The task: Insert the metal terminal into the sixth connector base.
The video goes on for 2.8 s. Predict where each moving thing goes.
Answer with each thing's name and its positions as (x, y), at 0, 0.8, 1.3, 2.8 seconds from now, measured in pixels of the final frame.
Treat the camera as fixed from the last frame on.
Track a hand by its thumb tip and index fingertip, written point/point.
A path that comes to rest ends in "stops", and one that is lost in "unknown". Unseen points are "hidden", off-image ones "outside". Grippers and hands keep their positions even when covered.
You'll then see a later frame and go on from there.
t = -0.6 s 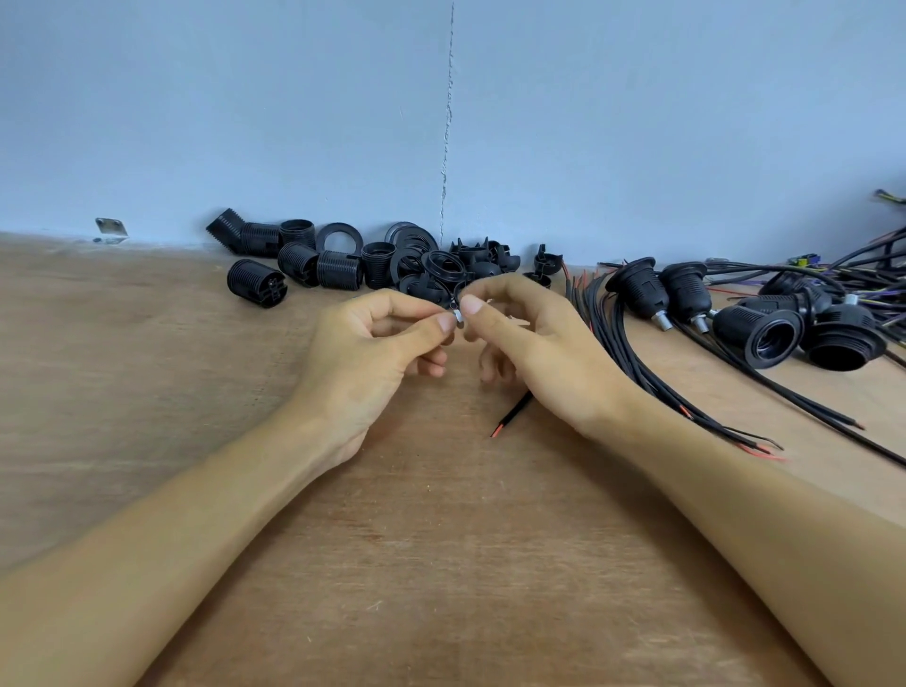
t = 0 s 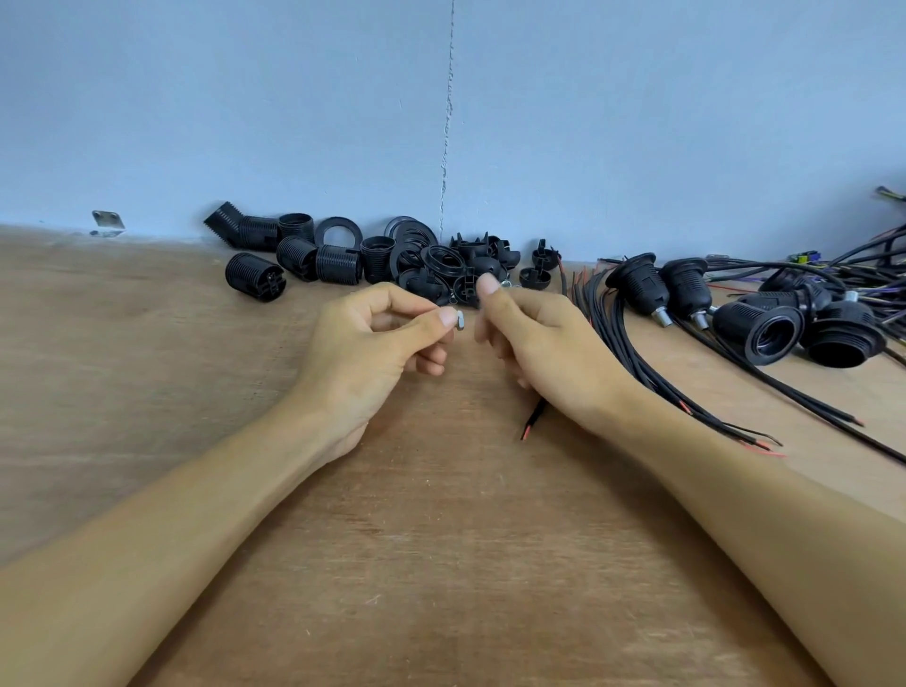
left hand: (453, 317)/(443, 320) (438, 305)/(440, 319) (441, 306)/(440, 322) (397, 288)/(397, 292)
right hand: (472, 283)/(478, 339) (451, 325)/(451, 316) (479, 281)/(472, 350) (467, 329)/(472, 334)

